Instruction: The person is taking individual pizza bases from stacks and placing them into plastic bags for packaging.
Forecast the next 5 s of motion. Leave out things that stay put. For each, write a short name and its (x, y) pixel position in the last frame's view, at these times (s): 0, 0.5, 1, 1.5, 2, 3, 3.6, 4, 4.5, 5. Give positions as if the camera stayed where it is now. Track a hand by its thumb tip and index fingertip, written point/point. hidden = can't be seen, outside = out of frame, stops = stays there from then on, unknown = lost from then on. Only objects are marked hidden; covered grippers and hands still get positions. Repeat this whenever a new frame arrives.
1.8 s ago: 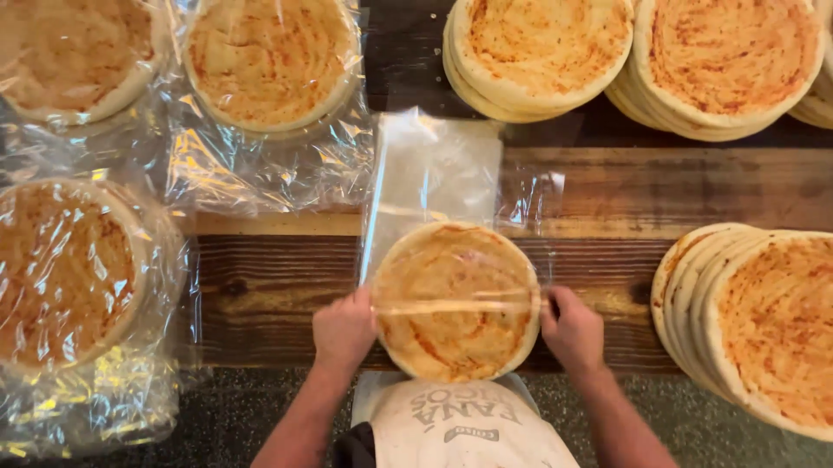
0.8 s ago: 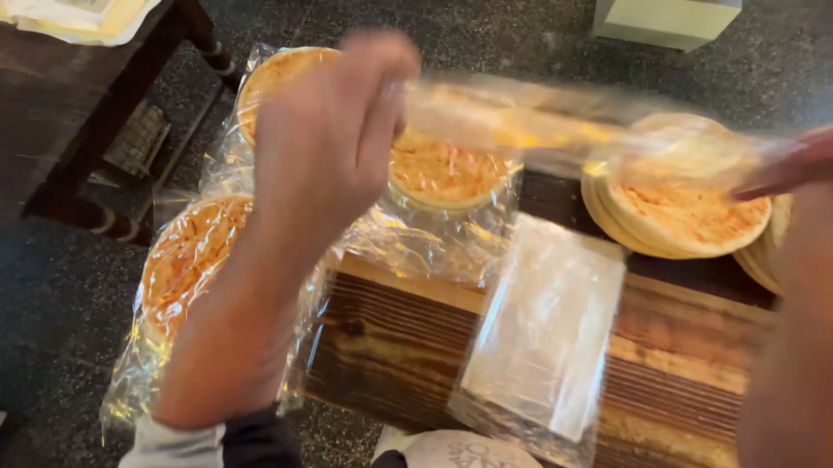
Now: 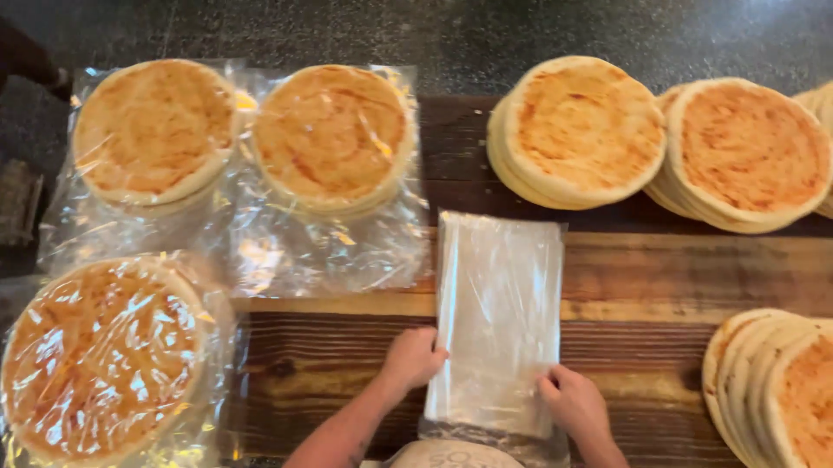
stack of clear plastic bags: (497, 325) (622, 322) (647, 315) (626, 323) stops
clear plastic bag: hidden hidden (634, 318) (621, 322) (699, 380) (702, 395) (531, 260) (508, 288) (530, 303) (502, 311)
left hand: (444, 353)/(436, 355) (610, 453)/(624, 402) (647, 422)/(643, 415) (594, 411)/(594, 353) (604, 378)/(583, 325) (633, 394)/(643, 402) (639, 388)/(609, 360) (579, 368)/(580, 370) (624, 348)/(614, 343) (447, 355)/(462, 339)
right hand: (545, 381)/(554, 395) (698, 417)/(689, 414) (624, 393)/(653, 378) (602, 380)/(612, 366) outside (780, 371)/(793, 354) (599, 361)/(596, 367) (578, 348)/(562, 364) (587, 380)/(625, 345) (581, 395)/(576, 366)

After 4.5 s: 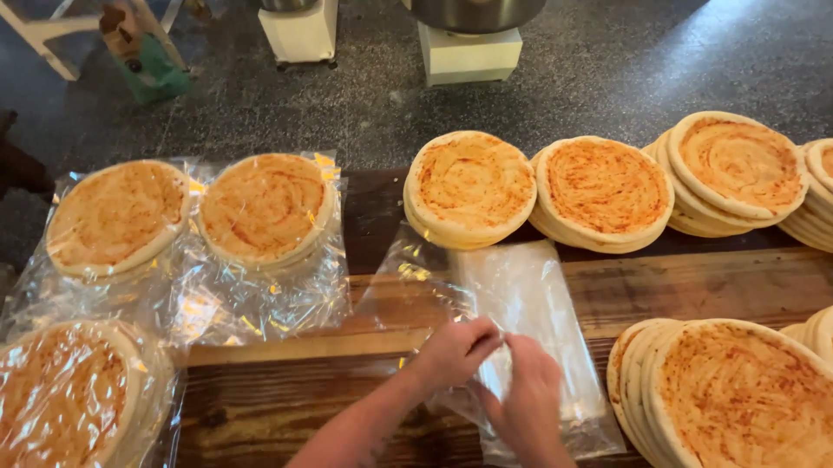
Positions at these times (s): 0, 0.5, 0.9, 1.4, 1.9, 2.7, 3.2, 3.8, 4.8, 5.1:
clear plastic bag: (423, 319) (405, 326) (401, 324) (402, 323) (404, 333) (417, 369) (321, 398) (200, 433) (284, 371) (284, 371)
pizza base with tomato sauce: (471, 183) (471, 183) (467, 179) (575, 218) outside (432, 398) (373, 349) (244, 401) (260, 380) (260, 380)
left hand: (496, 346)/(491, 344) (362, 379)/(374, 362) (392, 395)/(395, 392) (435, 365)/(436, 366) (445, 350)/(445, 352) outside outside outside/(296, 424) (545, 441)/(537, 431) (497, 437)/(495, 371)
right hand: (484, 387)/(509, 349) (488, 407)/(486, 383) (500, 215)/(517, 222) (599, 203)/(602, 172) outside (517, 454)/(535, 465) outside (425, 463)/(423, 462) (535, 409)/(549, 396) (519, 393)/(516, 383)

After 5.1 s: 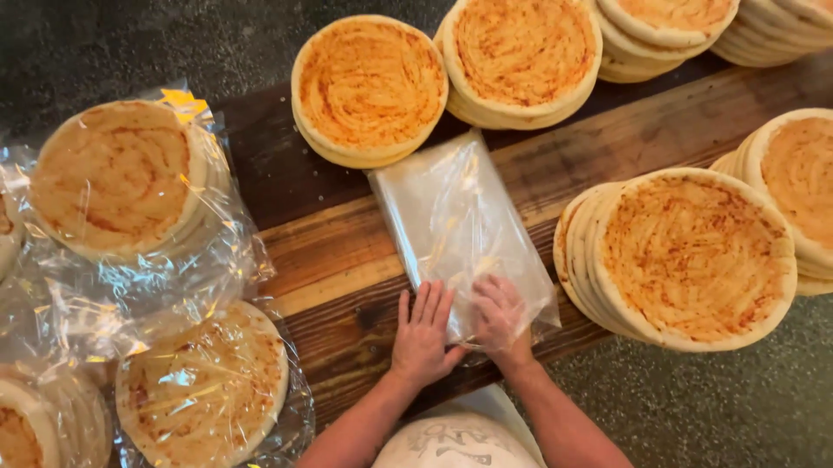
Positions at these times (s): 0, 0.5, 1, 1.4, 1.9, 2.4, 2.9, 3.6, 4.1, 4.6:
clear plastic bag: (479, 247) (454, 304) (506, 347) (442, 286) (376, 273) (349, 301) (235, 210) (306, 319) (323, 276) (313, 269)
left hand: (467, 350)/(451, 291) (462, 310)/(444, 271) (409, 310)/(426, 302) (385, 232)/(377, 205) (447, 310)/(442, 316) (434, 280)/(435, 274) (255, 265)/(238, 267) (231, 324)/(231, 309) (325, 358)/(319, 355) (342, 316)/(344, 313)
right hand: (480, 303)/(475, 295) (484, 453)/(537, 451) (613, 327)/(617, 334) (527, 295)/(528, 301) (445, 294)/(456, 305) (433, 309)/(453, 277) (417, 295)/(428, 273) (392, 347)/(388, 355) (422, 235)/(432, 214) (416, 111)/(423, 74)

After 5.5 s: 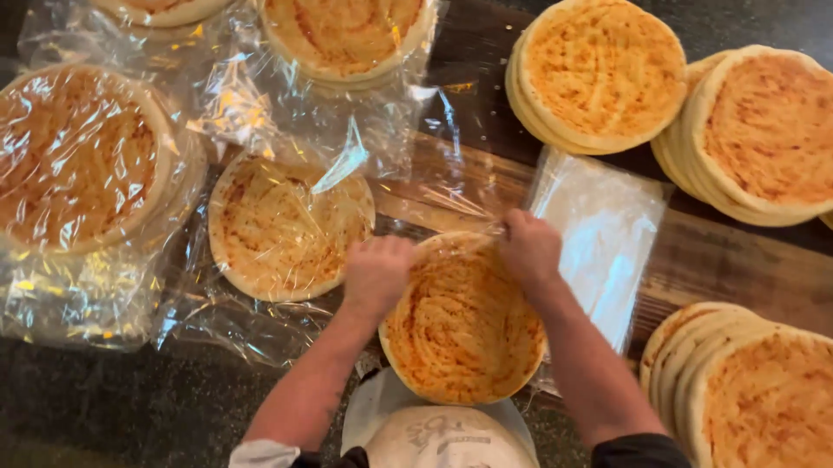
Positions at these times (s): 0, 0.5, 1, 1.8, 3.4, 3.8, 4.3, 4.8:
clear plastic bag: (456, 182) (472, 280) (399, 305) (272, 243) (280, 241) stops
pizza base with tomato sauce: (462, 319) (475, 302) (427, 207) (281, 215) (274, 219) stops
clear plastic bag: hidden hidden hidden hidden (669, 425) (547, 203) (557, 182) (561, 186)
left hand: (409, 261)/(407, 256) (399, 386)/(389, 380) outside (328, 312)/(312, 273) (558, 279)/(613, 277) (542, 283)/(558, 247) (533, 287)/(534, 259) (536, 298)/(537, 260)
right hand: (501, 235)/(509, 226) (559, 368)/(568, 371) (681, 411)/(657, 386) (425, 342)/(422, 349) outside (616, 296)/(613, 307) stops

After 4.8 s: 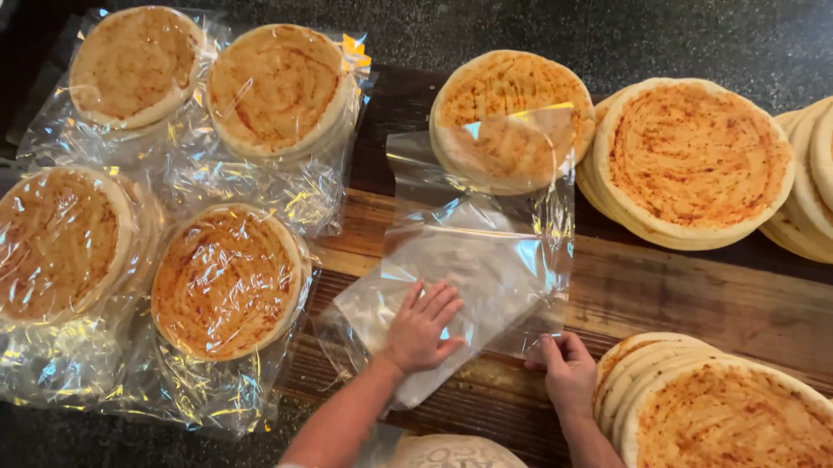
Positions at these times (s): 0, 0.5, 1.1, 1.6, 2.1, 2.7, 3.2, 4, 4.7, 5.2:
clear plastic bag: (482, 227) (478, 255) (494, 301) (498, 285) (499, 289) (508, 316) (509, 293) (412, 290) (439, 262) (407, 265)
pizza base with tomato sauce: (513, 117) (513, 117) (513, 117) (513, 117) (513, 117) (513, 117) (513, 117) (513, 117) (511, 93) (519, 385)
left hand: (462, 339)/(461, 301) (483, 357)/(477, 355) (483, 355)/(484, 356) (511, 375)/(503, 363) (518, 386)/(513, 366) (525, 389)/(520, 374) (502, 249)/(507, 251) (356, 310)/(371, 292) (405, 319)/(414, 313) (432, 293)/(433, 294)
right hand: (545, 335)/(545, 345) (553, 336)/(554, 356) (543, 382)/(562, 395) (541, 366)/(534, 367) (528, 353)/(526, 366) (533, 355)/(529, 378) (527, 383)/(562, 370) (465, 329)/(483, 308) (558, 72)/(578, 46) (565, 448)/(603, 412)

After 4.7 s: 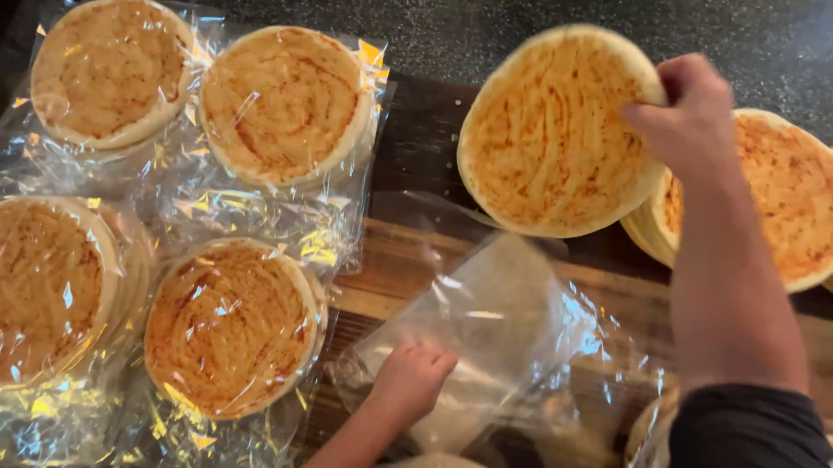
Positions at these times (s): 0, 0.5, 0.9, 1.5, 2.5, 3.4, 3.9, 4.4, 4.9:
clear plastic bag: (469, 306) (435, 311) (474, 309) (456, 364) (233, 349) (224, 362) stops
pizza base with tomato sauce: (562, 131) (577, 466) (449, 411) (455, 375) (237, 318) (233, 327) stops
clear plastic bag: (573, 338) (573, 338) (573, 338) (573, 338) (573, 338) (514, 351) (494, 296) (501, 325) (493, 337)
left hand: (436, 373)/(445, 366) (466, 346)/(464, 343) (438, 347)/(434, 359) (362, 448)/(358, 446) (253, 435)/(242, 377) (480, 454)/(504, 420) (504, 403)/(500, 398) (513, 436)/(510, 409) (526, 424)/(524, 412)
right hand: (626, 117)/(652, 88) outside outside/(557, 457) outside (300, 391)/(314, 346) (554, 401)/(561, 392) (550, 456)/(558, 441) (538, 407)/(531, 405) (525, 391)/(528, 408)

